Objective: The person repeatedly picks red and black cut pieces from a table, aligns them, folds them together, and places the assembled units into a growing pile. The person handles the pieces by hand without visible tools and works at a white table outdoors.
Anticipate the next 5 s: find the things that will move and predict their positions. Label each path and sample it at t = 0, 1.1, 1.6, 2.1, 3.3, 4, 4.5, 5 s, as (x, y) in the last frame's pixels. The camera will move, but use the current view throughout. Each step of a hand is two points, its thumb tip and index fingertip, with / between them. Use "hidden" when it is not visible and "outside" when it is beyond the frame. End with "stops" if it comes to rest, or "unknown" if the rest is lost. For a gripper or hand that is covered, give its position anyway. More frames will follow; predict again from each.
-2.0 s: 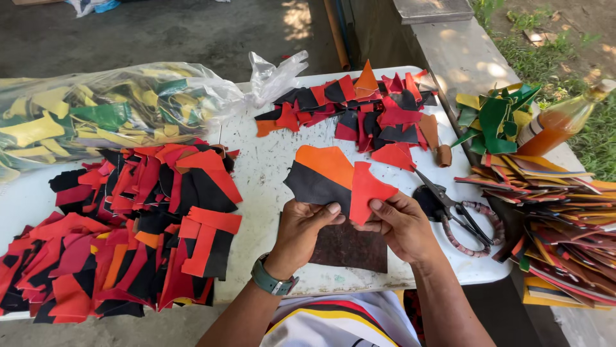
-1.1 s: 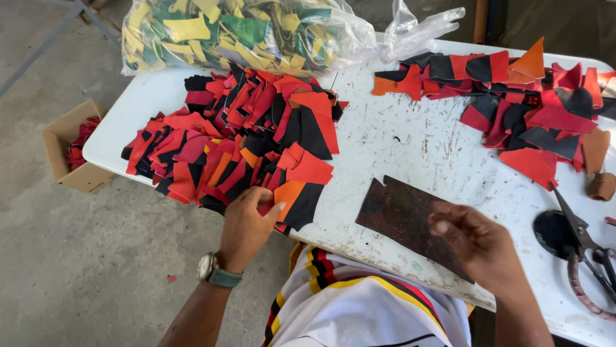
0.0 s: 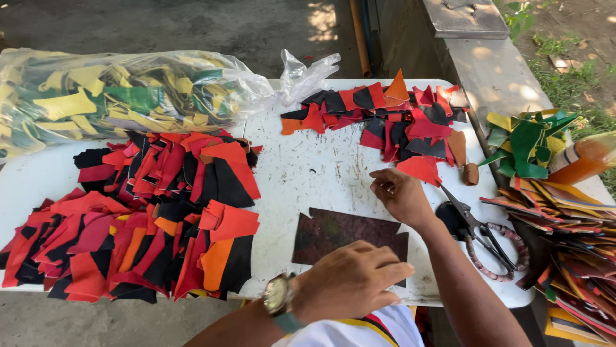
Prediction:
crimson and black leather piece: (427, 130) (427, 130) (422, 112) (425, 106) (465, 103) (362, 210) (370, 259) (356, 260)
small crimson leather piece: hidden hidden hidden hidden hidden (394, 211) (401, 253) (378, 230)
left hand: (393, 307)/(403, 274) (356, 260)/(360, 234) (347, 241)/(349, 219) (381, 202)/(383, 184) (437, 85)/(462, 120) (377, 210)/(369, 204) (375, 261)/(374, 220) (353, 253)/(352, 251)
right hand: (372, 187)/(373, 175) (474, 125)/(475, 119) (423, 112)/(424, 91) (425, 105)/(430, 105) (522, 78)/(521, 69) (404, 233)/(411, 201) (405, 254)/(388, 227) (401, 201)/(377, 217)

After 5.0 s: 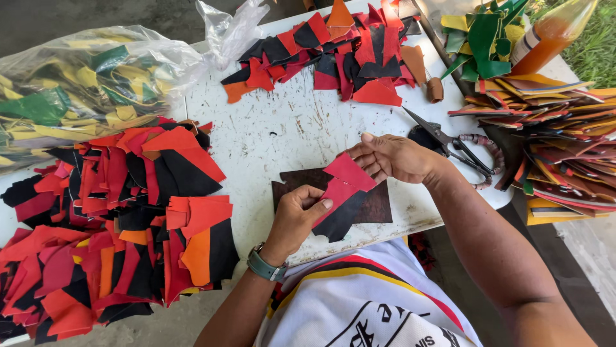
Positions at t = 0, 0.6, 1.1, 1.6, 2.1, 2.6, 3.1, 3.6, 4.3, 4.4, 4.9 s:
dark brown notched template: (332, 198) (332, 198) (337, 198) (338, 216) stops
crimson and black leather piece: (337, 207) (315, 206) (316, 207) (326, 190) (313, 199) (308, 201) (306, 201) (307, 201) (333, 199) stops
small crimson leather piece: (350, 172) (346, 193) (346, 195) (352, 170) (343, 191) (343, 191) (343, 191) (343, 191) (335, 158) (333, 161) (364, 86)
left hand: (330, 202)/(329, 201) (296, 206)/(294, 191) (298, 194)/(292, 191) (304, 185)/(297, 179) (293, 185)/(288, 179) (273, 178)/(279, 175) (275, 180)/(279, 176) (284, 186)/(278, 173) (317, 212)/(318, 193) (305, 196)/(324, 186) (324, 186)/(331, 189)
right hand: (367, 134)/(346, 158) (351, 186)/(352, 183) (349, 186)/(349, 182) (355, 156)/(356, 155) (371, 225)/(359, 204) (367, 227)/(346, 207) (365, 228)/(344, 213) (368, 185)/(364, 171) (337, 150)/(331, 136) (333, 153)/(327, 139) (360, 89)/(359, 89)

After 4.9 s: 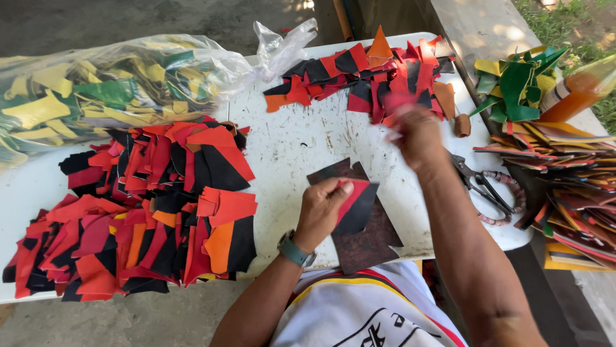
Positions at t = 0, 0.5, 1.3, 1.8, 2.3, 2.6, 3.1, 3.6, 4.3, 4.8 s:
crimson and black leather piece: (354, 204) (361, 216) (358, 215) (357, 220) (355, 220) (345, 218) (342, 210) (345, 214) (346, 209) (347, 168)
small crimson leather piece: (398, 106) (364, 171) (364, 175) (363, 181) (361, 182) (365, 187) (388, 195) (389, 199) (386, 197) (388, 182)
left hand: (350, 188)/(356, 192) (349, 196)/(360, 192) (335, 191)/(355, 190) (323, 182)/(361, 190) (315, 181)/(354, 191) (346, 202)/(355, 198) (358, 194)/(357, 191) (361, 195)/(361, 191) (357, 186)/(357, 184) (343, 167)/(337, 142)
right hand: (394, 107)/(393, 107) (370, 174)/(364, 163) (371, 177)/(363, 165) (367, 186)/(359, 174) (365, 186)/(358, 174) (371, 192)/(364, 177) (384, 186)/(379, 182) (386, 192)/(380, 185) (381, 188)/(378, 185) (390, 168)/(386, 171)

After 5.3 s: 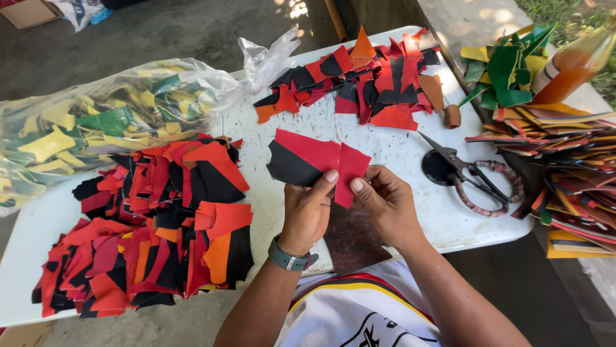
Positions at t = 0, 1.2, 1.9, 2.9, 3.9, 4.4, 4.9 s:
crimson and black leather piece: (303, 160) (287, 148) (291, 152) (301, 155) (294, 152) (301, 152) (299, 163)
small crimson leather piece: (350, 173) (343, 172) (341, 172) (353, 165) (343, 160) (349, 160) (344, 180)
left hand: (330, 175)/(326, 158) (317, 167)/(314, 155) (322, 168)/(317, 158) (329, 177)/(327, 166) (325, 165)/(323, 159) (326, 170)/(325, 159) (325, 171)/(322, 161)
right hand: (357, 183)/(353, 179) (342, 165)/(340, 168) (339, 168)/(341, 174) (352, 182)/(351, 178) (335, 166)/(335, 162) (344, 177)/(342, 162) (344, 182)/(340, 178)

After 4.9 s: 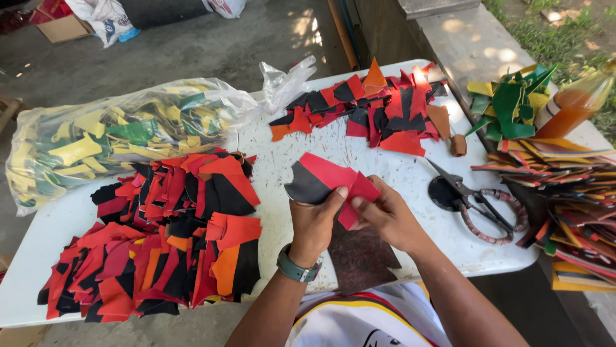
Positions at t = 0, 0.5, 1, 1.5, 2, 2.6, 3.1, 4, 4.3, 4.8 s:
crimson and black leather piece: (319, 180) (321, 185) (331, 210) (327, 214) (326, 216) (330, 213) (328, 219) (333, 216) (331, 221) (336, 224)
small crimson leather piece: (358, 199) (353, 217) (353, 209) (343, 211) (341, 211) (346, 207) (342, 214) (353, 213) (357, 212) (367, 218)
left hand: (342, 189)/(340, 180) (347, 195)/(341, 191) (339, 215)/(331, 202) (329, 227)/(320, 206) (329, 230)/(321, 212) (331, 229)/(324, 212) (333, 232)/(327, 216) (341, 229)/(328, 203) (335, 207)/(331, 202) (343, 211)/(341, 204)
right hand: (358, 201)/(355, 196) (355, 196)/(357, 196) (350, 212)/(344, 208) (335, 210)/(332, 207) (331, 205)/(327, 204) (336, 215)/(333, 211) (331, 208)/(325, 202) (351, 255)/(355, 218) (367, 265)/(370, 240) (366, 266)/(364, 232)

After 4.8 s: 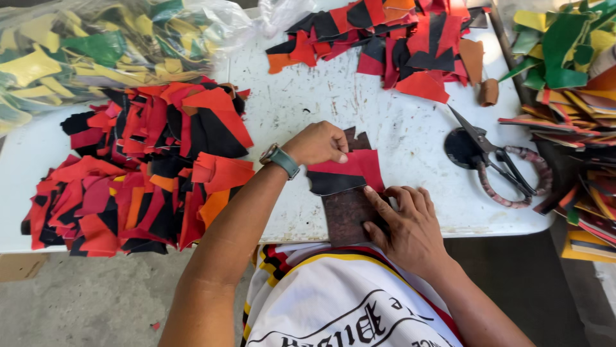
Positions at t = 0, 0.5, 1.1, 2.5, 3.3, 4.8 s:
crimson and black leather piece: (336, 174) (286, 178) (221, 201) stops
small crimson leather piece: (371, 170) (306, 145) (227, 173) stops
red leather piece with black stripe: (434, 33) (434, 33) (434, 33) outside (345, 162) (341, 198)
small black leather piece: (431, 61) (431, 61) (431, 61) hidden (380, 165) (361, 162)
left hand: (346, 162)/(344, 154) (276, 164)/(267, 158) (225, 195)/(207, 180) (424, 88)/(422, 52) (345, 156)/(358, 127) (328, 205)/(328, 195)
right hand: (367, 227)/(370, 189) (360, 215)/(363, 182) (453, 97)/(461, 78) outside (388, 145)/(368, 133) (360, 167)/(351, 144)

